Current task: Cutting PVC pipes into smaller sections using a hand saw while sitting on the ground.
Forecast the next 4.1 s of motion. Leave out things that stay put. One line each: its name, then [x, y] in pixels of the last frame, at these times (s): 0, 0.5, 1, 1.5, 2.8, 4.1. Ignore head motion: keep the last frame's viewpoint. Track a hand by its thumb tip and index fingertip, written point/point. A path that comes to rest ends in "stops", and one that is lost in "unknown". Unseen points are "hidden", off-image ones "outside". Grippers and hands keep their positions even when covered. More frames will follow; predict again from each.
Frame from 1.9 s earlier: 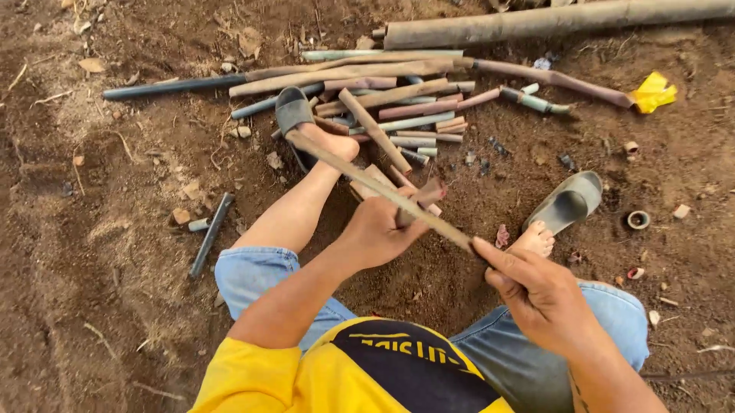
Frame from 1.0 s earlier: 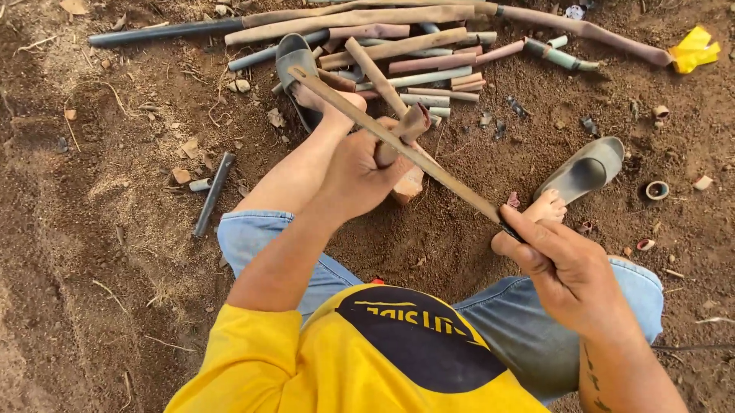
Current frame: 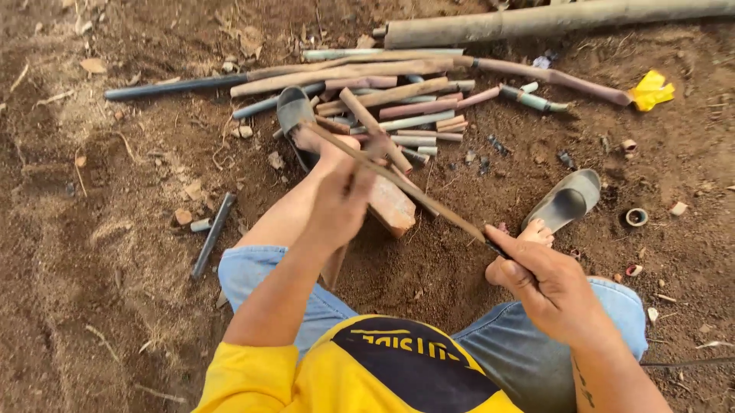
narrow hand saw with black handle: [416, 195] [422, 199] [418, 193] [421, 197] [409, 185] [401, 182]
short brownish PVC pipe: [356, 184] [379, 182] [360, 173] [357, 174] [382, 208] [383, 188]
left hand: [370, 172]/[385, 153] [394, 192]/[372, 202] [377, 177]/[378, 184] [380, 182]/[367, 178] [398, 198]/[409, 197] [392, 193]/[387, 183]
right hand: [504, 270]/[489, 234] [507, 268]/[488, 233] [504, 277]/[490, 236] [512, 277]/[496, 241] [471, 277]/[462, 238] [454, 244]/[441, 209]

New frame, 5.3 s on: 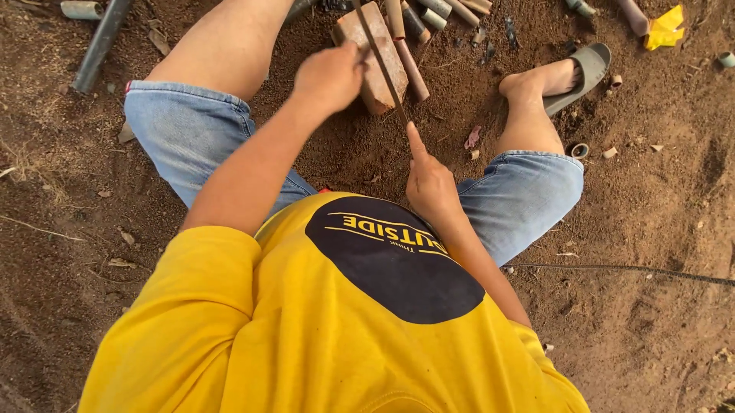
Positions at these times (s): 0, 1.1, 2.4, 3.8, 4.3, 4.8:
narrow hand saw with black handle: [385, 71] [389, 60] [379, 43] [384, 39] [380, 43] [382, 58]
short brownish PVC pipe: [354, 59] [367, 77] [351, 52] [355, 49] [355, 58] [357, 45]
left hand: [360, 68]/[350, 68] [365, 84]/[362, 73] [361, 67]/[350, 53] [364, 63]/[346, 60] [370, 72]/[348, 68] [365, 46]/[351, 60]
right hand: [415, 167]/[414, 125] [409, 149]/[413, 107] [419, 142]/[414, 99] [409, 141]/[412, 93] [406, 145]/[407, 100] [416, 147]/[413, 116]

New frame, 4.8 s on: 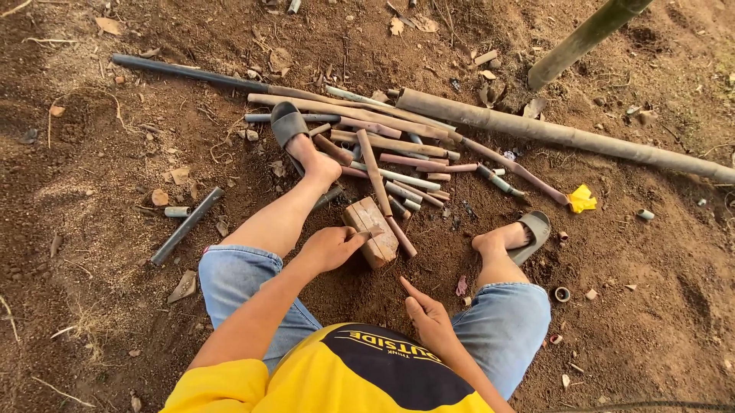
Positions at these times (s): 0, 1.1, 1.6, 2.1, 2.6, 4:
short brownish PVC pipe: [356, 236] [347, 232] [344, 227] [361, 249] [363, 241] [350, 237]
left hand: [362, 236]/[352, 245] [355, 232]/[344, 242] [349, 231]/[337, 236] [372, 246]/[352, 253] [370, 248]/[356, 247] [365, 244]/[352, 243]

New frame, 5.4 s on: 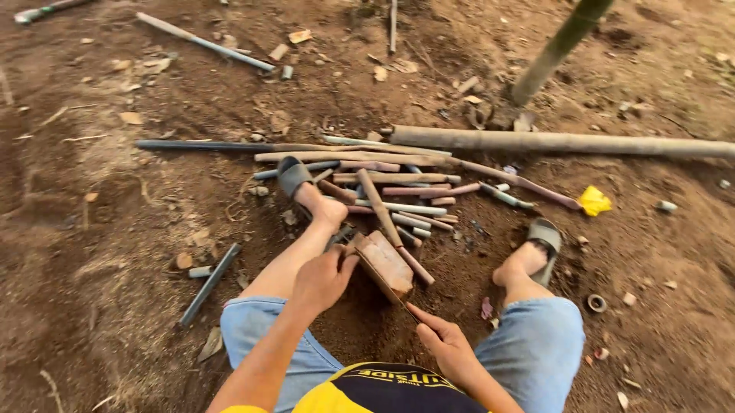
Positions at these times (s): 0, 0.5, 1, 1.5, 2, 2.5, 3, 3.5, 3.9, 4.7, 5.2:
narrow hand saw with black handle: [374, 273] [376, 269] [379, 269] [371, 278] [366, 284] [361, 285] [357, 280] [352, 285] [354, 288] [357, 282] [362, 288]
short brownish PVC pipe: [343, 257] [352, 265] [370, 286] [362, 287] [346, 282] [338, 283] [347, 294] [311, 274] [319, 281] [351, 295] [327, 291]
left hand: [356, 261]/[346, 260] [365, 267]/[351, 267] [382, 288]/[369, 288] [374, 286]/[359, 287] [355, 281]/[344, 284] [355, 289]/[343, 282] [353, 300]/[342, 300] [323, 281]/[309, 282] [331, 289]/[321, 286] [365, 302]/[346, 312] [343, 301]/[327, 306]
right hand: [420, 327]/[407, 305] [418, 330]/[408, 305] [418, 331]/[409, 306] [415, 336]/[405, 313] [411, 344]/[400, 321] [411, 339]/[398, 320] [408, 338]/[397, 318] [407, 346]/[394, 322] [405, 347]/[395, 324] [408, 342]/[399, 323] [411, 351]/[405, 331]

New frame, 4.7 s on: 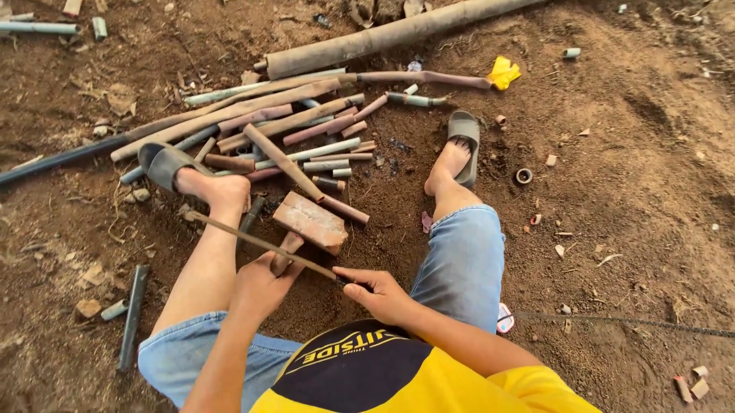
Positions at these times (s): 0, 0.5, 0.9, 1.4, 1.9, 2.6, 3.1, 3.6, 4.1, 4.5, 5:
narrow hand saw with black handle: [277, 250] [279, 258] [275, 271] [274, 273] [262, 280] [303, 273] [305, 234] [382, 194] [302, 235] [310, 228] [289, 252]
short brownish PVC pipe: [280, 262] [258, 264] [218, 273] [211, 269] [212, 274] [240, 263] [248, 268] [251, 264] [270, 261] [273, 255] [256, 269]
left hand: [295, 264]/[282, 279] [279, 267]/[265, 277] [248, 254]/[245, 265] [238, 258]/[240, 256] [242, 265]/[223, 276] [253, 261]/[234, 266] [265, 260]/[258, 262] [249, 257]/[267, 269] [261, 257]/[282, 268] [261, 255]/[285, 263] [270, 268]/[262, 252]
right hand: [349, 287]/[336, 271] [351, 298]/[342, 280] [347, 314]/[334, 291] [347, 319]/[335, 297] [348, 318]/[335, 299] [358, 317]/[345, 296] [364, 313]/[354, 295] [381, 288]/[366, 282] [360, 307]/[347, 311] [358, 306]/[344, 305] [353, 317]/[341, 291]

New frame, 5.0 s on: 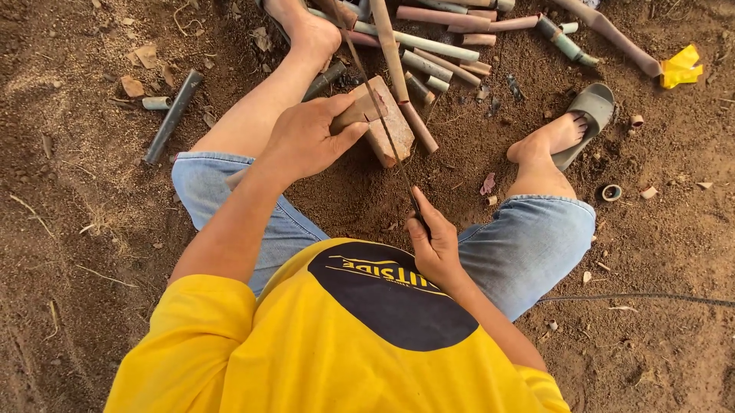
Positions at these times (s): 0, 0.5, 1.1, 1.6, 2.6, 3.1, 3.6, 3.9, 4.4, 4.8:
narrow hand saw with black handle: [380, 117] [370, 129] [373, 152] [365, 115] [355, 115] [373, 134] [375, 111] [376, 106] [380, 110] [375, 106]
short brownish PVC pipe: [343, 117] [332, 109] [344, 132] [335, 112] [310, 75] [339, 102] [335, 71] [337, 65] [356, 94] [348, 91]
left hand: [364, 125]/[355, 101] [354, 107]/[341, 115] [358, 142]/[339, 129] [345, 111]/[327, 114] [330, 87]/[307, 88] [346, 110]/[333, 111] [346, 79]/[336, 76] [341, 73]/[329, 77] [359, 93]/[339, 101] [363, 93]/[342, 103]
right hand: [412, 221]/[413, 189] [412, 222]/[407, 191] [407, 217]/[402, 188] [415, 206]/[409, 179] [415, 201]/[404, 176] [411, 205]/[404, 177] [415, 195]/[411, 166] [418, 189]/[413, 161] [412, 182]/[408, 154] [411, 179]/[406, 154]

